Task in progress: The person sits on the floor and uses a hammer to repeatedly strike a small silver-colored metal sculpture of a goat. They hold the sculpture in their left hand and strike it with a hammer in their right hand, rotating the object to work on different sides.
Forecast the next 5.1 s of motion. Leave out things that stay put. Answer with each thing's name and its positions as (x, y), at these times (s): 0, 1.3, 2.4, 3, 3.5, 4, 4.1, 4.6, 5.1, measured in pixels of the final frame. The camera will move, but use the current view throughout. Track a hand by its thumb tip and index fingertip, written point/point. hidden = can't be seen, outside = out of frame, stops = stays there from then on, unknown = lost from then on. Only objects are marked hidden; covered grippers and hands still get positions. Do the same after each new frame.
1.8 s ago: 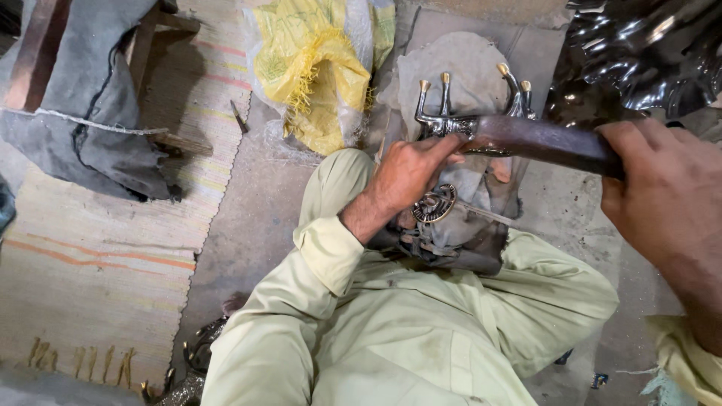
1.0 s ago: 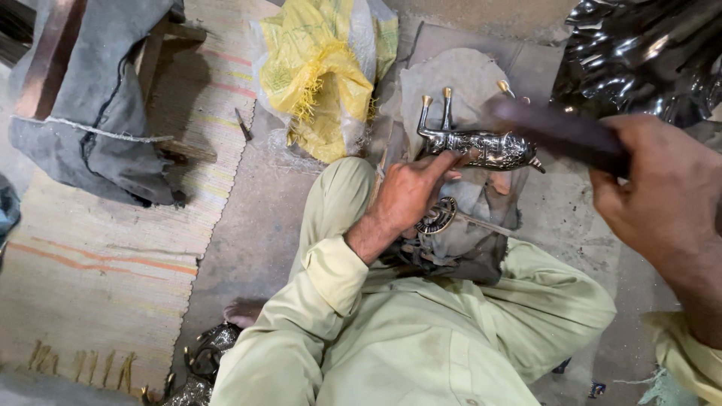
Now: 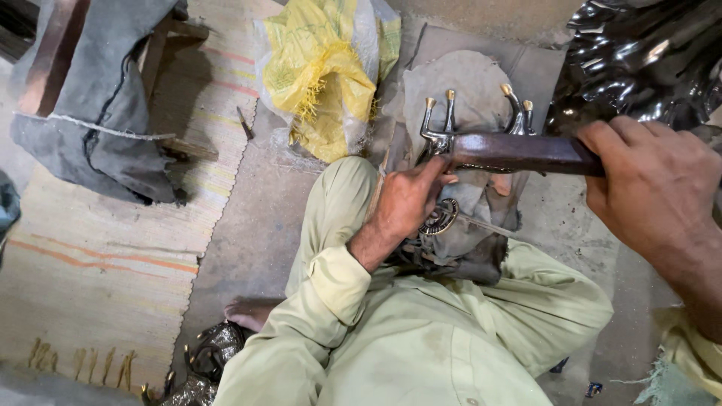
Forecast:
dark wooden mallet stick: (541, 153) (540, 156) (557, 158) (554, 172) (576, 158) (582, 158) (555, 176) (556, 186) (556, 190)
small brown chisel: hidden hidden (417, 135) (465, 170) (466, 166) (467, 169) (465, 175) (467, 179) (466, 183)
left hand: (435, 185)/(448, 160) (443, 186)/(446, 165) (437, 166)/(429, 149) (453, 193)/(459, 167) (452, 192)/(456, 169) (448, 192)/(458, 169) (446, 191)/(461, 168) (447, 195)/(462, 172) (443, 194)/(462, 176)
right hand: (589, 163)/(589, 136) (592, 172)/(592, 136) (578, 206)/(593, 179) (568, 197)/(581, 158) (577, 193)/(597, 160) (579, 195)/(599, 171) (583, 202)/(593, 171) (585, 208)/(599, 180) (581, 209)/(602, 183)

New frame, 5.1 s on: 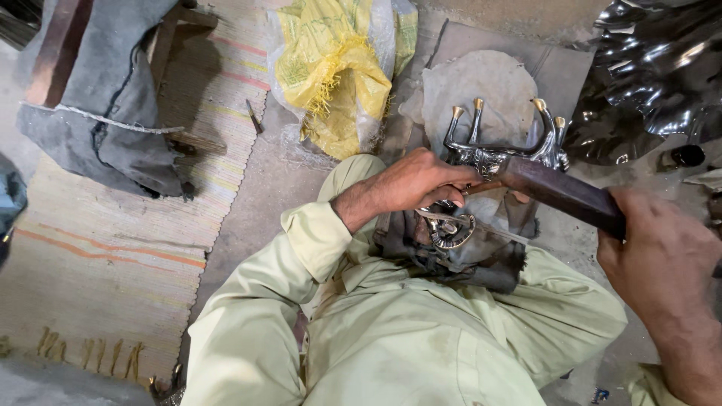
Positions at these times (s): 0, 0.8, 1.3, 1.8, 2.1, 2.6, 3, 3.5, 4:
dark wooden mallet stick: (575, 197) (582, 201) (587, 194) (589, 191) (616, 183) (573, 193) (580, 197) (594, 215) (631, 203)
silver metal goat sculpture: (491, 166) (497, 166) (496, 165) (496, 166) (500, 167) (492, 164) (506, 170) (508, 160) (512, 160)
left hand: (458, 198)/(479, 180) (472, 205)/(481, 179) (470, 202)/(485, 172) (467, 200)/(481, 174) (466, 201)/(476, 177) (455, 195)/(472, 175) (487, 181)/(500, 152) (497, 188)/(520, 172) (494, 177)/(520, 165)
right hand: (602, 218)/(625, 192) (569, 222)/(602, 208) (605, 216)/(625, 194) (598, 213)/(624, 192) (609, 219)/(627, 192) (608, 226)/(624, 191) (557, 237)/(571, 213) (640, 238)/(647, 214) (650, 231)/(671, 216)

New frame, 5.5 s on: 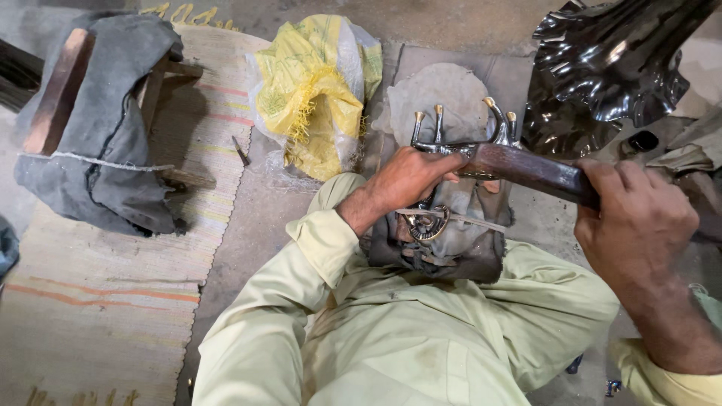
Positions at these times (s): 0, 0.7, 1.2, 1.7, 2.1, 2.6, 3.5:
dark wooden mallet stick: (551, 176) (551, 172) (544, 168) (555, 168) (564, 151) (570, 145) (542, 205)
small brown chisel: hidden (459, 167) (454, 169) (454, 169) (447, 170) (451, 171) (433, 145)
left hand: (456, 177)/(468, 159) (449, 179)/(459, 157) (448, 182)/(450, 161) (439, 186)/(446, 163) (442, 188)/(441, 169) (445, 193)/(440, 175) (433, 170)/(435, 147)
right hand: (587, 197)/(591, 170) (585, 197)/(588, 167) (575, 187)/(584, 161) (579, 183)/(584, 159) (567, 175)/(581, 150) (570, 177)/(574, 154) (527, 241)/(536, 223)

